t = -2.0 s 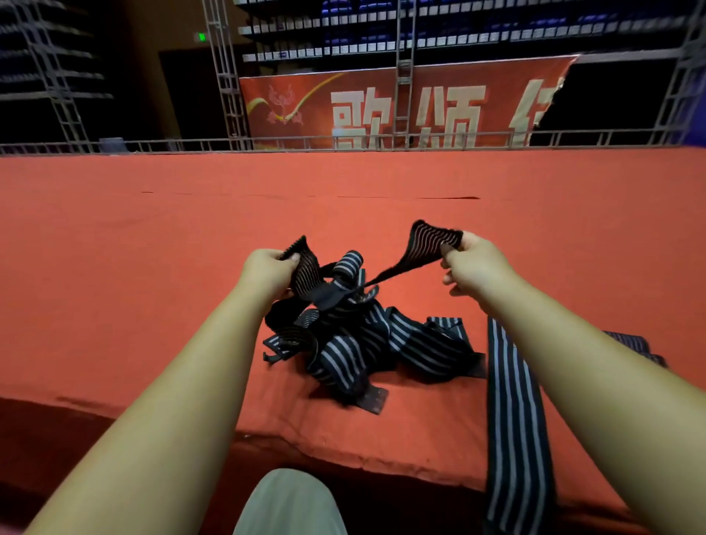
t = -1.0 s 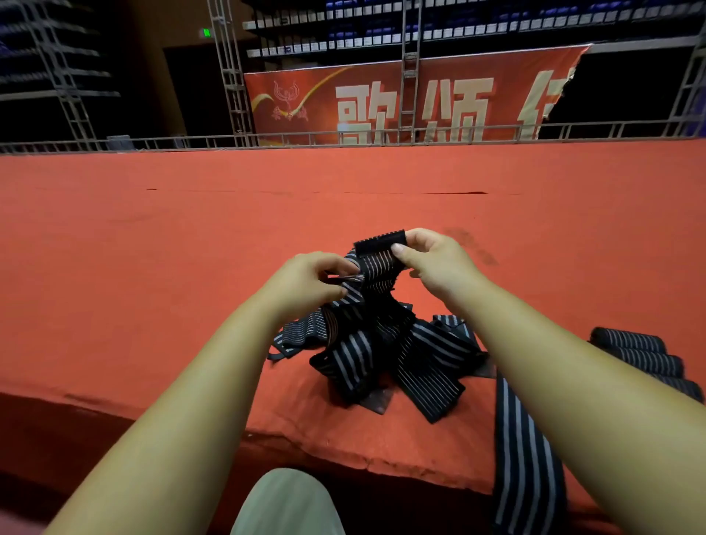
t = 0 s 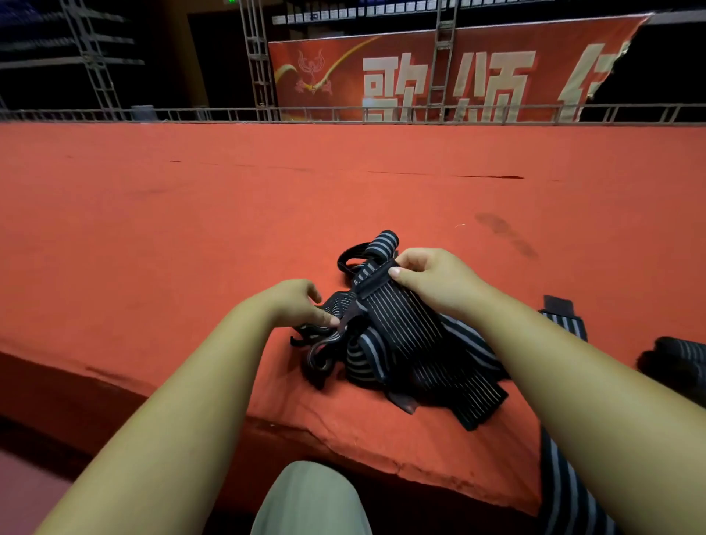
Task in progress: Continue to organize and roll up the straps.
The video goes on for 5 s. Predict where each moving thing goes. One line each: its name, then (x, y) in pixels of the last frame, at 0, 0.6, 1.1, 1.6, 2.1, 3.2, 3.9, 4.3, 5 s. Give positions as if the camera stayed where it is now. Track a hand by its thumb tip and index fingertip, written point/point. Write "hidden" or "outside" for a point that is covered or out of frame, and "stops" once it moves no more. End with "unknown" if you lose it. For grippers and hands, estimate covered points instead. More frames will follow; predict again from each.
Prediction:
black strap with thin white stripes: (410, 331) (408, 327) (425, 284) (524, 274) (599, 320) (608, 336) (582, 356) (582, 344) (612, 297)
left hand: (335, 324)/(316, 309) (301, 276)/(296, 275) (369, 165)/(365, 161) (504, 196)/(493, 189) (506, 357)/(503, 359) (558, 192)/(562, 229) (557, 236)/(563, 221) (513, 189)/(507, 196) (608, 109)/(611, 111)
right hand: (391, 271)/(393, 280) (389, 263)/(390, 274) (438, 206)/(433, 216) (577, 155)/(563, 161) (686, 212)/(681, 219) (633, 246)/(623, 248) (607, 246)/(600, 257) (589, 269)/(585, 276) (696, 128)/(680, 134)

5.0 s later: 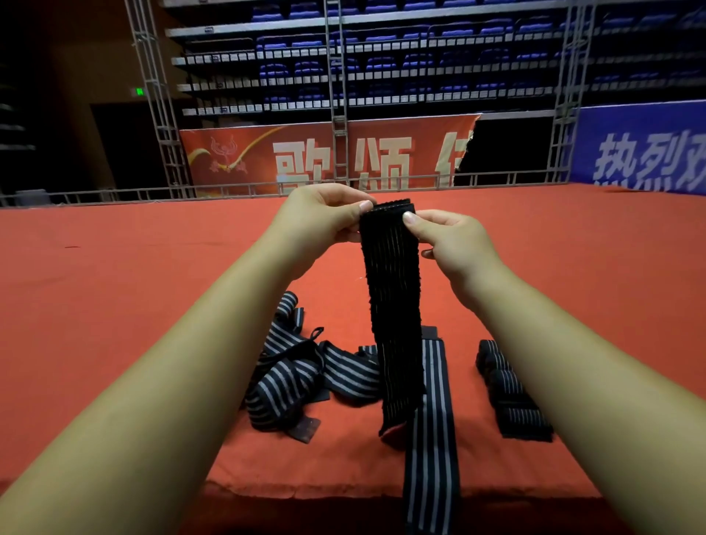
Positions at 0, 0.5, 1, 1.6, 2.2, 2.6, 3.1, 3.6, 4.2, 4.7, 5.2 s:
black strap with thin white stripes: (395, 314) (395, 315) (378, 320) (388, 337) (393, 345) (402, 341) (390, 378) (389, 401) (394, 402) (391, 420) (392, 428)
left hand: (362, 210)/(368, 210) (362, 200)/(372, 202) (350, 194)/(360, 195) (360, 310)/(365, 314) (375, 366)/(376, 358) (386, 361)/(385, 365) (377, 385)/(366, 400) (363, 326)/(357, 326) (373, 324)/(377, 319) (375, 360)/(375, 345) (384, 369)/(383, 355)
right hand: (408, 217)/(403, 220) (411, 207)/(401, 217) (401, 207)/(396, 204) (409, 233)/(399, 239) (425, 254)/(418, 256) (441, 254)/(432, 258) (427, 277)/(420, 279) (404, 307)/(398, 312) (411, 329)/(407, 315) (410, 352)/(406, 341) (415, 369)/(407, 359)

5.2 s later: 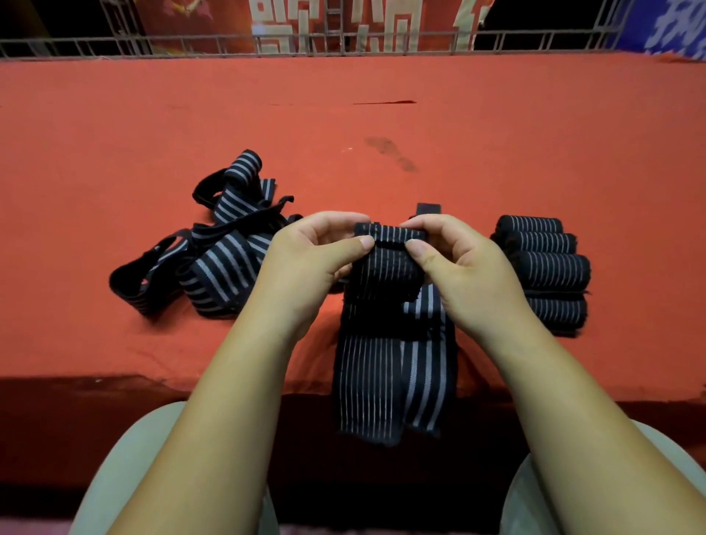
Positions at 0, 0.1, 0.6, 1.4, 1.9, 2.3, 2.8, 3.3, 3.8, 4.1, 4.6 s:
left hand: (368, 243)/(368, 224) (371, 244)/(374, 225) (361, 248)/(365, 231) (353, 231)/(354, 223) (359, 225)/(360, 213) (359, 224)/(359, 204) (360, 224)/(360, 219) (361, 231)/(360, 214) (367, 229)/(364, 208) (360, 232)/(361, 206) (365, 234)/(365, 209)
right hand: (413, 244)/(403, 230) (417, 248)/(408, 231) (404, 249)/(400, 242) (392, 225)/(387, 217) (401, 227)/(396, 211) (404, 226)/(402, 208) (400, 229)/(395, 212) (401, 227)/(399, 210) (400, 231)/(401, 215) (397, 228)/(393, 214) (397, 228)/(390, 213)

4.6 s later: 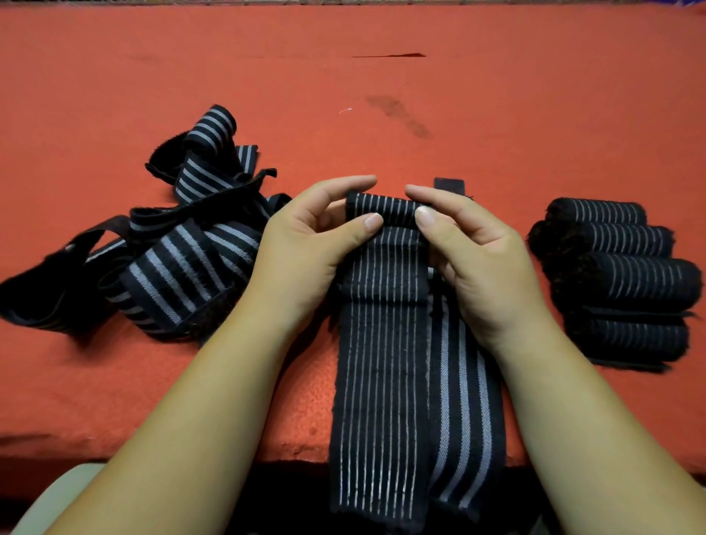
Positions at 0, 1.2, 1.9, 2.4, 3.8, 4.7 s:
black strap with thin white stripes: (383, 331) (392, 319) (394, 294) (397, 280) (395, 254) (392, 238)
left hand: (374, 226)/(373, 188) (366, 209)/(369, 197) (367, 216)/(364, 200) (371, 225)/(371, 202) (368, 219)/(369, 193) (368, 212)/(366, 188)
right hand: (421, 218)/(410, 195) (430, 215)/(430, 189) (431, 216)/(423, 202) (432, 215)/(429, 194) (428, 213)/(421, 198) (427, 214)/(431, 184)

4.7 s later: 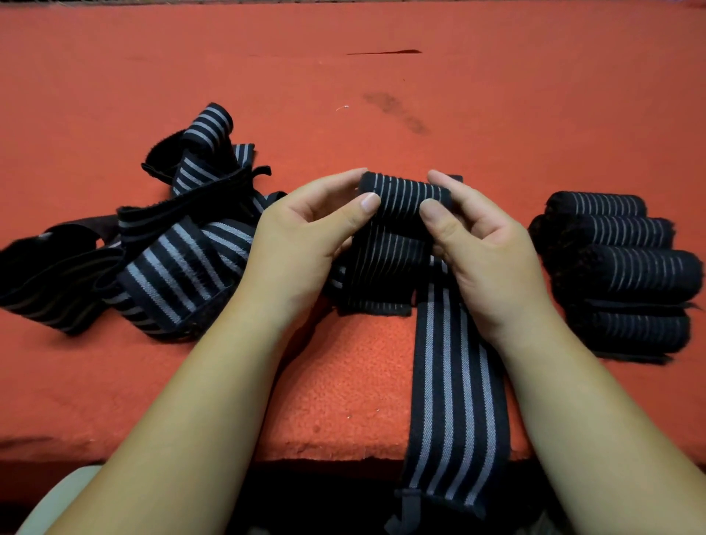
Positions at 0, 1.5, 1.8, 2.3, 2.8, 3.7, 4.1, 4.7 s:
black strap with thin white stripes: (393, 234) (391, 222) (399, 216) (398, 219) (412, 215) outside outside outside
left hand: (368, 208)/(366, 184) (367, 204)/(366, 178) (372, 208)/(366, 188) (374, 196)/(371, 193) (375, 215)/(376, 192) (607, 241)/(602, 196) (622, 237)/(632, 189) (468, 235)/(475, 217)
right hand: (428, 209)/(431, 179) (418, 220)/(423, 177) (432, 211)/(432, 182) (428, 227)/(429, 191) (439, 221)/(441, 186) outside outside (692, 215)/(689, 166)

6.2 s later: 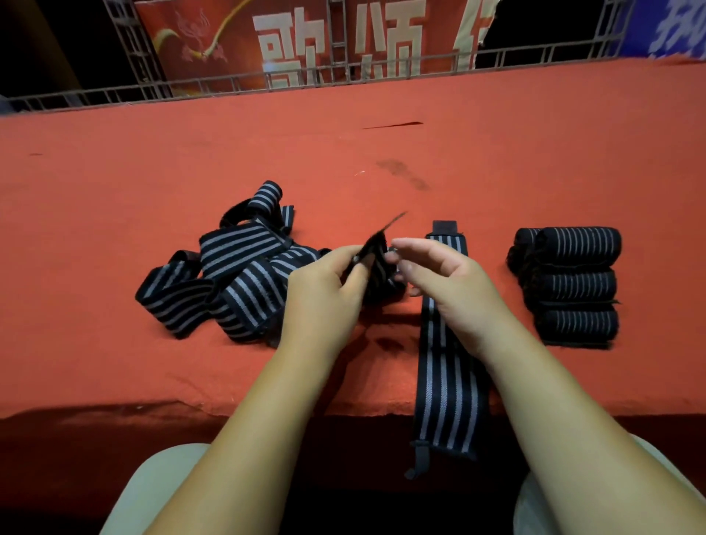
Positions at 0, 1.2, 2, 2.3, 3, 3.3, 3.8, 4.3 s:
black strap with wide gray stripes: (370, 265) (376, 62) (468, 156) (484, 259) (462, 316) (454, 321) (452, 349) (454, 344)
left hand: (363, 258)/(376, 246) (386, 3)/(374, 11) (412, 267)/(415, 277) (441, 321)/(444, 330) (436, 394)/(418, 382) (430, 303)/(414, 312) (430, 242)/(415, 236) (433, 243)/(423, 248)
right hand: (405, 263)/(395, 244) outside outside (543, 88)/(537, 124) (488, 191)/(490, 216) (471, 211)/(470, 230) (463, 232)/(455, 240) (460, 229)/(455, 234)

